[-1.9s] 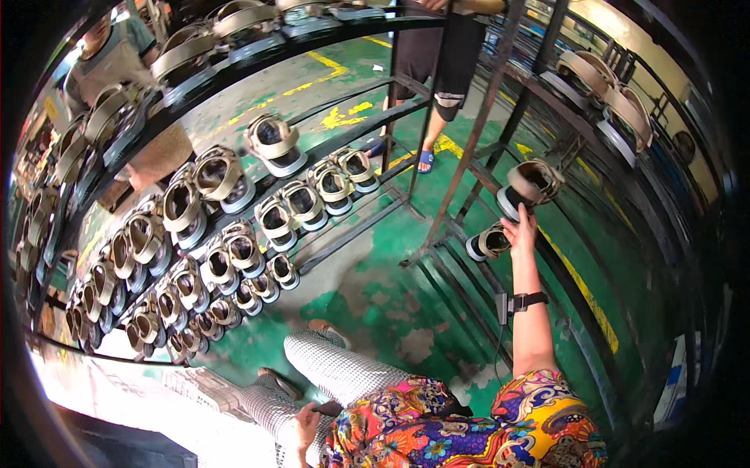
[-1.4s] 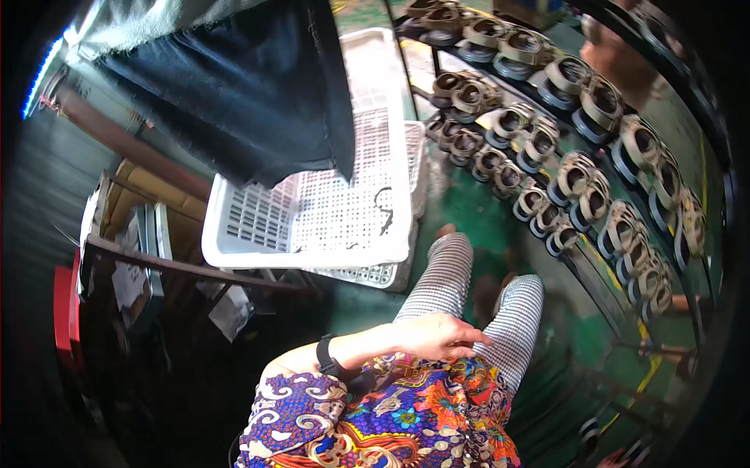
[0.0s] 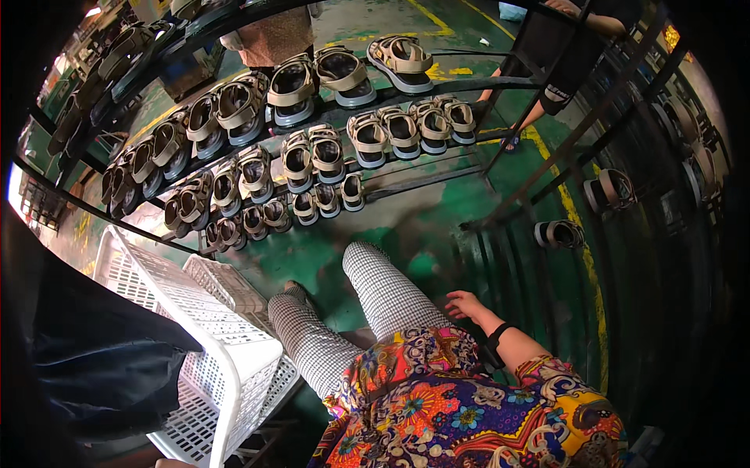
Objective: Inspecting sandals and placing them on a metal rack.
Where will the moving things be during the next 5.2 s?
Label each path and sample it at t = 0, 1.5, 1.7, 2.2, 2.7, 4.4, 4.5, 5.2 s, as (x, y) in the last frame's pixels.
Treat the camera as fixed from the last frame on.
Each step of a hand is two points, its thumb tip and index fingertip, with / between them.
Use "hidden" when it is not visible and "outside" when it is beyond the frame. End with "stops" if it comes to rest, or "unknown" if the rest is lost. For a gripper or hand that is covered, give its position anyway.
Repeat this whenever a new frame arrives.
beige strap sandal: hidden (183, 357) (187, 361) (198, 371) (212, 382) (322, 435) (321, 436) (307, 440)
left hand: (315, 385)/(321, 364) (190, 358)/(184, 362) unknown
right hand: (450, 302)/(447, 296) (456, 272)/(453, 271) (457, 270)/(454, 268) (452, 277)/(448, 277) (428, 299)/(424, 293) (349, 439)/(343, 419) (350, 439)/(345, 419) (282, 439)/(290, 436)

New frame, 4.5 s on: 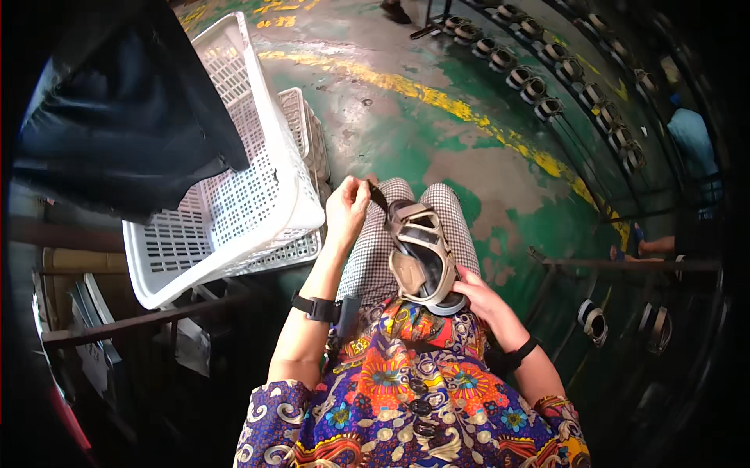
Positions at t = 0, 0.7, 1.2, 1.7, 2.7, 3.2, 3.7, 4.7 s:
beige strap sandal: (423, 256) (425, 243) (428, 241) (426, 241) (418, 242) (420, 242) (414, 240) (373, 240)
left hand: (363, 184)/(360, 192) (396, 252)/(396, 238) (418, 250)/(407, 233) (417, 251)/(409, 233) (350, 219)/(354, 213) (451, 225)/(452, 217) (406, 263)/(390, 250) (402, 255)/(419, 250)
right hand: (451, 283)/(448, 262) (410, 216)/(415, 223) (422, 228)/(430, 225) (420, 232)/(425, 225) (421, 247)/(414, 216) (450, 250)/(456, 212) (449, 280)/(451, 259) (393, 295)/(396, 240)

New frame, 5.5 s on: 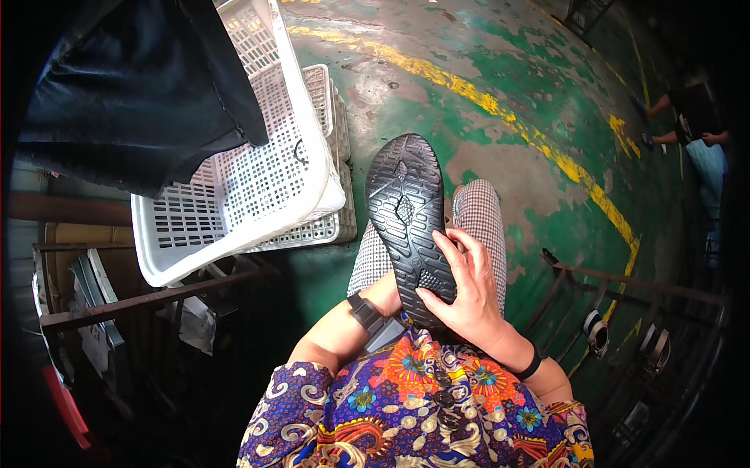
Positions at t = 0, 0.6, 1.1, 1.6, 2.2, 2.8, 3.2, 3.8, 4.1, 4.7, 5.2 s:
beige strap sandal: (410, 227) (484, 217) (529, 281) (531, 307) (537, 288) (508, 173) (506, 81) hidden hidden hidden hidden
left hand: (438, 260)/(456, 253) (452, 230)/(459, 217) (523, 269)/(531, 259) (521, 255)/(529, 252) (531, 255)/(541, 250) (491, 183)/(489, 182) (498, 76)/(493, 74) (469, 227)/(470, 229) (442, 253)/(445, 251) (452, 248)/(458, 241) (253, 94)/(260, 90)
right hand: (426, 291)/(438, 234) (463, 273)/(489, 242) (518, 300)/(518, 287) (521, 312)/(517, 307) (528, 291)/(525, 286) (533, 214)/(546, 205) (526, 220)/(529, 212) (528, 218)/(530, 213) (525, 214)/(527, 210) (524, 210)/(524, 209) (524, 204)/(523, 203)

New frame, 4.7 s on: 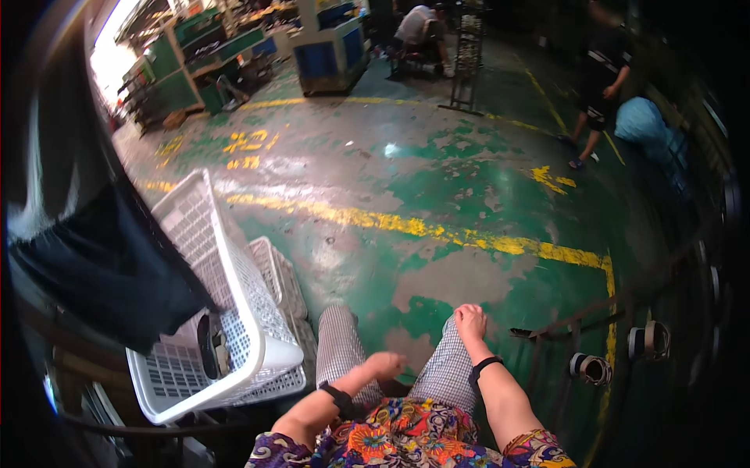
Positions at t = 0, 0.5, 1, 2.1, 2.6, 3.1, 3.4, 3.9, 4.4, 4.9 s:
beige strap sandal: (213, 345) (213, 345) (215, 362) (203, 313) (386, 348) (388, 364) (399, 355) (396, 356) (407, 353) (413, 351)
left hand: (401, 370)/(407, 362) (206, 283)/(211, 278) (205, 355)/(196, 353) (190, 312)/(197, 308) (351, 350)/(359, 335) (356, 348)/(346, 327) (355, 347)/(356, 327) (382, 365)/(382, 349) (395, 356)/(396, 351) (388, 358)/(386, 344)
right hand: (459, 312)/(460, 311) (458, 307)/(458, 306) (456, 314)/(457, 314) (329, 346)/(320, 333) (406, 385)/(416, 348) (415, 391)/(421, 367) (391, 350)/(395, 322) (355, 326)/(352, 320) (366, 337)/(365, 336) (388, 339)/(389, 339)

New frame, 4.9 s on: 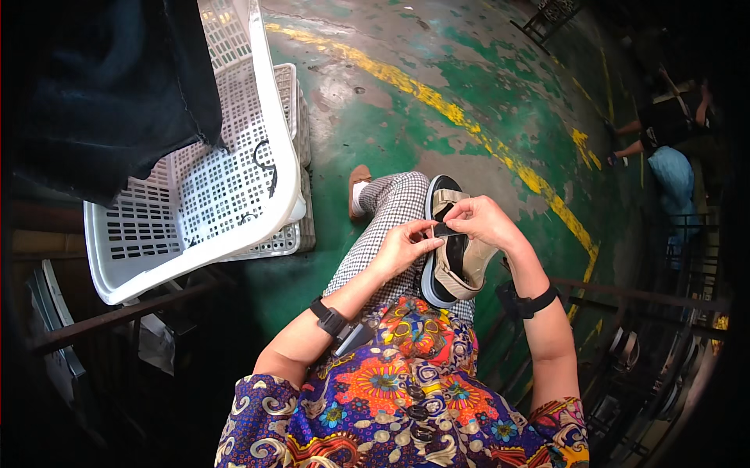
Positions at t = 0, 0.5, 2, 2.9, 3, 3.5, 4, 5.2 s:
beige strap sandal: (454, 243) (455, 243) (446, 244) (452, 238) (454, 238) (456, 239) (439, 232) (423, 215)
left hand: (440, 244)/(437, 226) (438, 246)/(436, 226) (404, 233)/(404, 212) (399, 181)/(404, 167) (430, 175)/(438, 162) (471, 248)/(483, 241) (426, 234)/(425, 215) (401, 240)/(409, 220)
right hand: (451, 222)/(450, 222) (447, 229)/(444, 225) (410, 248)/(408, 233) (450, 243)/(458, 199) (450, 242)/(463, 196) (483, 243)/(498, 213) (470, 251)/(478, 226) (431, 283)/(449, 245)

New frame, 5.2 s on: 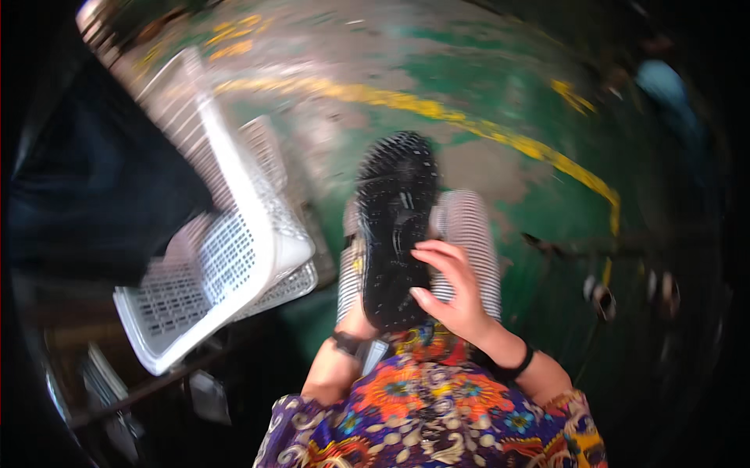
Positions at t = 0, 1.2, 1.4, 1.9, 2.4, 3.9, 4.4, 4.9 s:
beige strap sandal: (396, 230) (585, 334) (587, 319) stops
dark metal shoe rack: (645, 322) (645, 322) (645, 322) (645, 322) (645, 322) (629, 343) (634, 262) (633, 193)
left hand: (391, 257)/(395, 235) (408, 260)/(409, 251) (414, 266)/(415, 258) (527, 262)/(530, 260) (612, 343)/(607, 329) (586, 154)/(574, 167) (551, 101)/(546, 108) (557, 94)/(558, 105)
right hand: (420, 292)/(423, 253) (573, 334)/(574, 338) (574, 321)/(574, 324) (553, 390)/(555, 386) outside outside (548, 429)/(544, 430) (601, 407)/(602, 408)

